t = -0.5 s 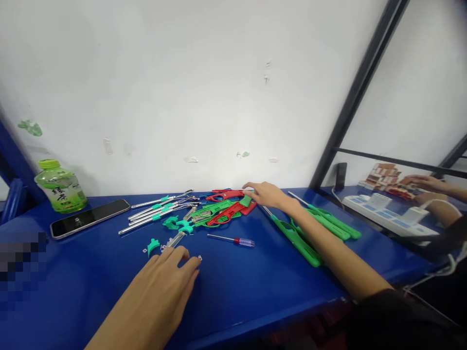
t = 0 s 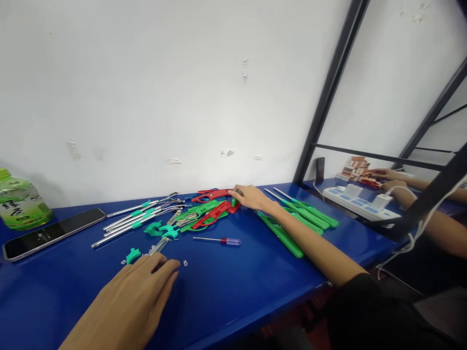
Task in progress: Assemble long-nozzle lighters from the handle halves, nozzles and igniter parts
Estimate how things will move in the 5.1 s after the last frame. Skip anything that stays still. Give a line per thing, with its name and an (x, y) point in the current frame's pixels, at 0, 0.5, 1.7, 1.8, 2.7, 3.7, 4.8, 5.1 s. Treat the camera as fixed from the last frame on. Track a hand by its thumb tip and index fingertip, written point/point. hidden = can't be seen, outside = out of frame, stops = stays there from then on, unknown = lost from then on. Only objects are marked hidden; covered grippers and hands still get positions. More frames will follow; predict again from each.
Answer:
open green handle half: (205, 206) (205, 206) (196, 200) (195, 199) (205, 279) (211, 285) stops
left hand: (170, 275)/(181, 270) (155, 259)/(161, 258) (142, 247)/(140, 246) (126, 247)/(124, 239) (106, 256)/(113, 251) (60, 252)/(66, 248) unknown

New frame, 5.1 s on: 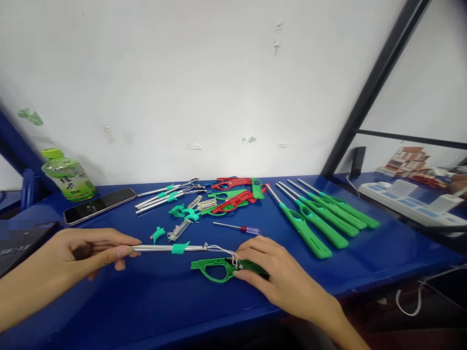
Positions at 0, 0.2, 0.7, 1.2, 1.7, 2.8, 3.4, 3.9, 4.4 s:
metal nozzle with teal collar and wires: hidden (173, 262) (173, 263) (172, 261) (172, 266) (173, 266) (174, 269) (133, 277) (133, 277)
right hand: (235, 274)/(231, 266) (235, 272)/(231, 270) (235, 274)/(231, 272) (236, 275)/(231, 273) (237, 275)/(232, 273) (236, 274)/(233, 271) (237, 273)/(232, 271) (238, 272)/(236, 264) (238, 272)/(240, 271)

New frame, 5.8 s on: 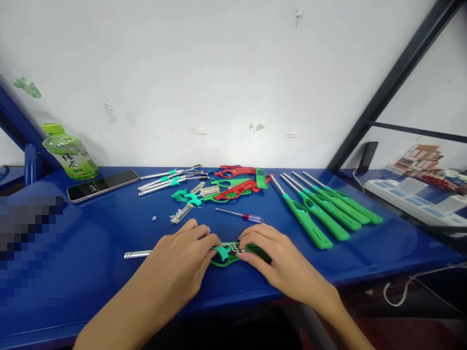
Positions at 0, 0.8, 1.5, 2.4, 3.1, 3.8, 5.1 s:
left hand: (209, 246)/(216, 253) (213, 246)/(214, 259) (209, 241)/(216, 251) (206, 242)/(218, 254) (220, 258)/(220, 255) (221, 255)/(221, 258) (218, 257)/(221, 260)
right hand: (240, 254)/(241, 256) (240, 256)/(240, 256) (238, 259)/(240, 257) (239, 261)/(238, 260) (240, 260)/(240, 261) (242, 255)/(239, 255) (237, 242)/(239, 250)

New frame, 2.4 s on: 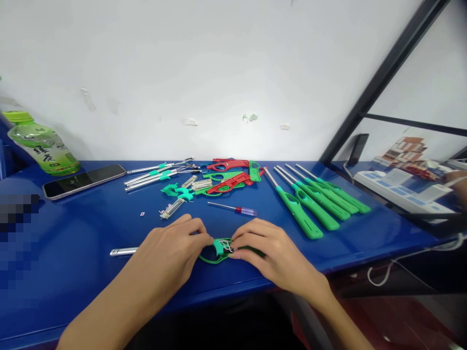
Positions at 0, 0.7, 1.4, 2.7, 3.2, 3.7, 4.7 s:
left hand: (197, 237)/(210, 248) (212, 252)/(212, 249) (213, 249)/(213, 253) (209, 251)/(213, 254) (205, 253)/(213, 254) (192, 247)/(210, 248) (200, 249)/(218, 245)
right hand: (231, 255)/(231, 253) (232, 254)/(232, 255) (234, 249)/(231, 249) (229, 236)/(231, 244) (237, 256)/(230, 255) (233, 251)/(230, 255) (230, 248)/(227, 253)

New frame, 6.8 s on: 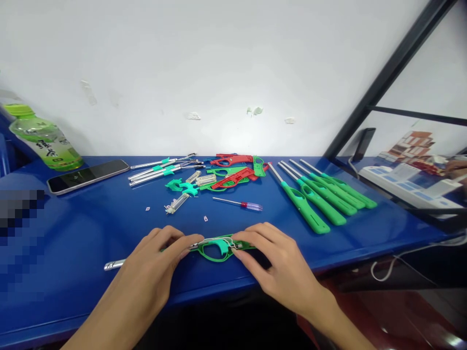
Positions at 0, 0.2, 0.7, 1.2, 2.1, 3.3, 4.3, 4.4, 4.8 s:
metal nozzle with teal collar and wires: (165, 252) (165, 251) (167, 252) (158, 259) stops
clear plastic fuel tank: (177, 202) (177, 202) (177, 202) (176, 203) (205, 214) (221, 202) (216, 204) (216, 204) (212, 207)
left hand: (182, 247)/(204, 239) (176, 250)/(204, 244) (180, 250)/(203, 244) (173, 214)/(173, 208) (196, 217)/(201, 215) (177, 203)/(173, 210) (201, 201)/(199, 204) (203, 201)/(199, 202) (204, 200)/(185, 207)
right hand: (238, 250)/(232, 242) (239, 248)/(232, 242) (240, 247)/(231, 243) (248, 221)/(242, 225) (215, 208)/(210, 199) (211, 203)/(207, 206) (209, 209)/(200, 206) stops

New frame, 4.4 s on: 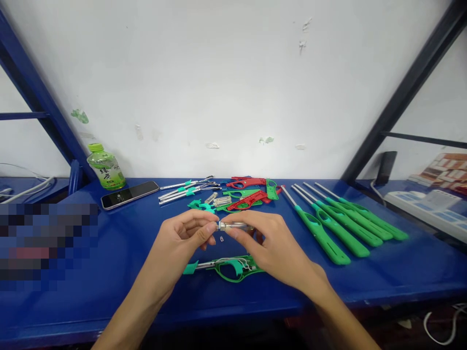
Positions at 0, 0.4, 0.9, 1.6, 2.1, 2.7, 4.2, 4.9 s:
metal nozzle with teal collar and wires: (190, 268) (190, 268) (190, 268) (190, 268) (168, 271) (175, 265) (188, 268) (191, 269)
clear plastic fuel tank: (233, 226) (230, 228) (224, 231) (277, 205) (271, 260) (266, 266) (269, 239) (261, 250)
left hand: (223, 222)/(219, 223) (224, 222)/(207, 227) (221, 228)/(193, 236) (232, 233)/(226, 235) (223, 260)/(232, 261) (221, 263)/(232, 263) (230, 253)/(241, 251) (231, 253)/(245, 249)
right hand: (227, 230)/(219, 226) (228, 231)/(217, 225) (226, 236)/(214, 227) (252, 214)/(268, 222) (255, 262)/(249, 257) (255, 256)/(244, 262) (257, 253)/(257, 240) (258, 255)/(249, 247)

